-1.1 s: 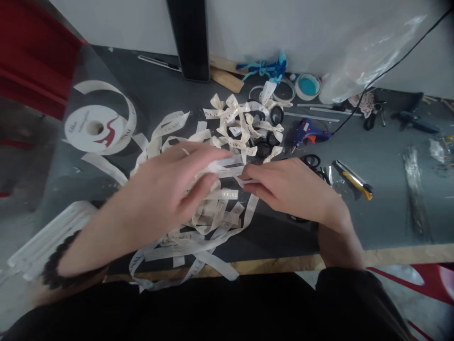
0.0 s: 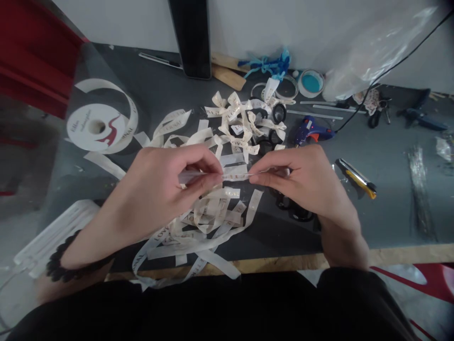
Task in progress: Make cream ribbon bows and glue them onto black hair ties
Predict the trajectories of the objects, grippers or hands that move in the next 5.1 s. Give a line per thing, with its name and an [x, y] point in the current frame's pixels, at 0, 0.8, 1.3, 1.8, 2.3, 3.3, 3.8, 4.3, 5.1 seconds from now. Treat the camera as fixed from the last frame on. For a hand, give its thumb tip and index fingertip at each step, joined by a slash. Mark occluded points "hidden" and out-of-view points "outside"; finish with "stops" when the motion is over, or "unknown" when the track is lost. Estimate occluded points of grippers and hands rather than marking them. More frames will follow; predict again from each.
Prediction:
cream printed ribbon strip: [237, 174] [235, 186] [234, 184] [234, 185] [232, 186] [231, 188] [230, 183] [227, 183] [231, 197]
left hand: [224, 176]/[220, 180] [216, 188]/[209, 202] [210, 180]/[206, 194] [210, 184]/[201, 195] [197, 187]/[187, 198] unknown
right hand: [249, 174]/[248, 180] [253, 183]/[256, 189] [256, 181]/[256, 192] [255, 183]/[259, 193] [260, 187]/[260, 188] [266, 185]/[268, 189] [269, 179]/[269, 179] [263, 172]/[261, 173] [298, 206]/[268, 196]

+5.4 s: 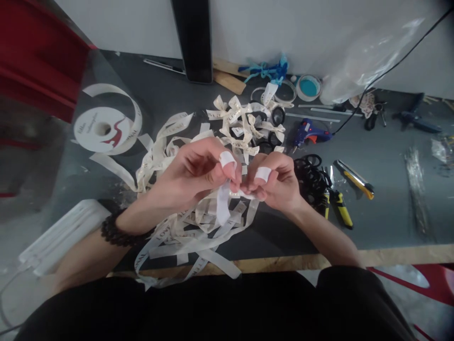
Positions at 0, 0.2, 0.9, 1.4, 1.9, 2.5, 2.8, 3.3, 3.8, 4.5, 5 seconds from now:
cream printed ribbon strip: [237, 189] [239, 184] [240, 165] [240, 166] [240, 165] [258, 161] [260, 157] [254, 167] [239, 181] [241, 172] [235, 173]
left hand: [232, 171]/[229, 178] [238, 177]/[237, 181] [237, 172]/[237, 169] [235, 182]/[224, 179] [234, 161]/[227, 159] [226, 154]/[228, 160] [221, 162]/[222, 162] [205, 183]/[200, 186] [230, 183]/[220, 186] [242, 188]/[234, 172] [240, 188]/[236, 170]
right hand: [265, 181]/[254, 181] [264, 176]/[253, 177] [247, 165]/[247, 163] [245, 165]/[246, 168] [256, 151]/[254, 156] [287, 137]/[299, 123] [292, 133]/[299, 119] [281, 140]/[281, 132] [248, 165]/[249, 162] [242, 167]/[248, 159] [233, 177]/[245, 162]

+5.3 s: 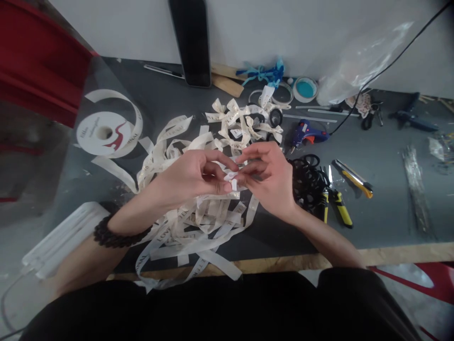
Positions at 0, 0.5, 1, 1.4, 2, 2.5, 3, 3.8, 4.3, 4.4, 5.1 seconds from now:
cream printed ribbon strip: [231, 176] [232, 168] [235, 167] [241, 170] [240, 168] [242, 172] [235, 172] [231, 166] [236, 155] [236, 153] [232, 160]
left hand: [234, 191]/[235, 175] [239, 175]/[223, 173] [239, 179]/[223, 172] [239, 176]/[233, 177] [230, 177]/[230, 194] [231, 174]/[231, 187] [237, 172]/[220, 169] [234, 162]/[215, 168] unknown
right hand: [231, 178]/[244, 155] [231, 176]/[236, 166] [243, 159]/[242, 161] [247, 156]/[247, 161] [240, 160]/[242, 164] [240, 158]/[243, 162] [232, 184]/[232, 168] [239, 169]/[236, 177] [255, 155]/[257, 156] [256, 151]/[258, 153] [249, 152]/[252, 154]

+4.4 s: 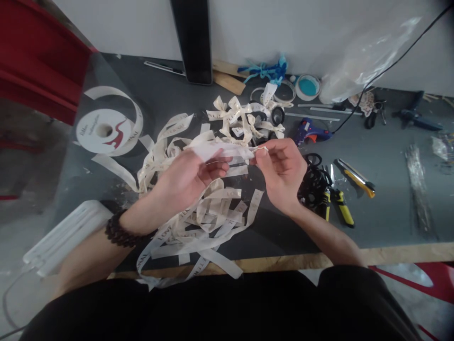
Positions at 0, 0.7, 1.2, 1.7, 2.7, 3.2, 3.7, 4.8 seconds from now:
cream printed ribbon strip: [238, 152] [234, 159] [237, 161] [241, 162] [242, 177] [249, 184] [237, 161] [243, 175]
left hand: [224, 146]/[221, 153] [224, 140]/[214, 155] [244, 165]/[234, 161] [243, 163]/[234, 147] [249, 183]/[246, 184] [254, 191]/[252, 192] [240, 159]/[235, 161] [250, 178]/[244, 184]
right hand: [259, 150]/[260, 151] [251, 150]/[255, 153] [248, 158]/[250, 156] [252, 153]/[255, 154] [237, 170]/[236, 160] [240, 163]/[249, 164] [240, 163]/[242, 161] [248, 162]/[242, 144]

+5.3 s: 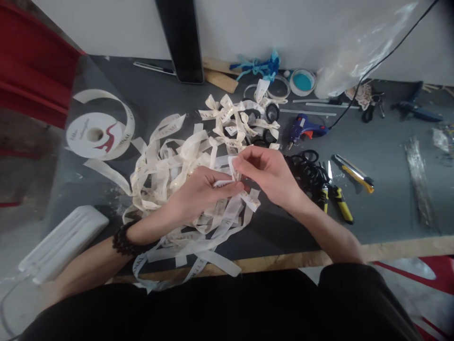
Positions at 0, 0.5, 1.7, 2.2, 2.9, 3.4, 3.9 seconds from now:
cream printed ribbon strip: [239, 184] [225, 172] [237, 165] [234, 172] [236, 189] [244, 198] [231, 178]
right hand: [231, 164]/[238, 172] [237, 159]/[234, 173] [248, 162]/[250, 166] [242, 171]/[245, 174] [229, 184]/[224, 170] [231, 172]/[234, 179] [232, 174]/[241, 182]

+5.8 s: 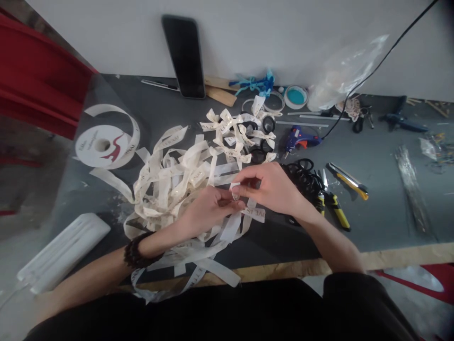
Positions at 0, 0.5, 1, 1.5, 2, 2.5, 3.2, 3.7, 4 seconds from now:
cream printed ribbon strip: [243, 204] [231, 185] [233, 181] [234, 185] [239, 199] [238, 196] [229, 183] [227, 185] [230, 178]
left hand: [245, 203]/[232, 216] [236, 182]/[229, 198] [235, 181]/[231, 193] [235, 184]/[222, 201] [244, 199]/[233, 210] [242, 195]/[224, 212] [235, 182]/[227, 192] [233, 184]/[229, 191] [231, 175]/[227, 187]
right hand: [233, 189]/[234, 192] [234, 174]/[227, 169] [243, 181]/[244, 182] [247, 181]/[250, 183] [229, 186]/[227, 184] [231, 173]/[232, 176] [236, 181]/[239, 184] [237, 182]/[242, 185] [236, 179]/[243, 182]

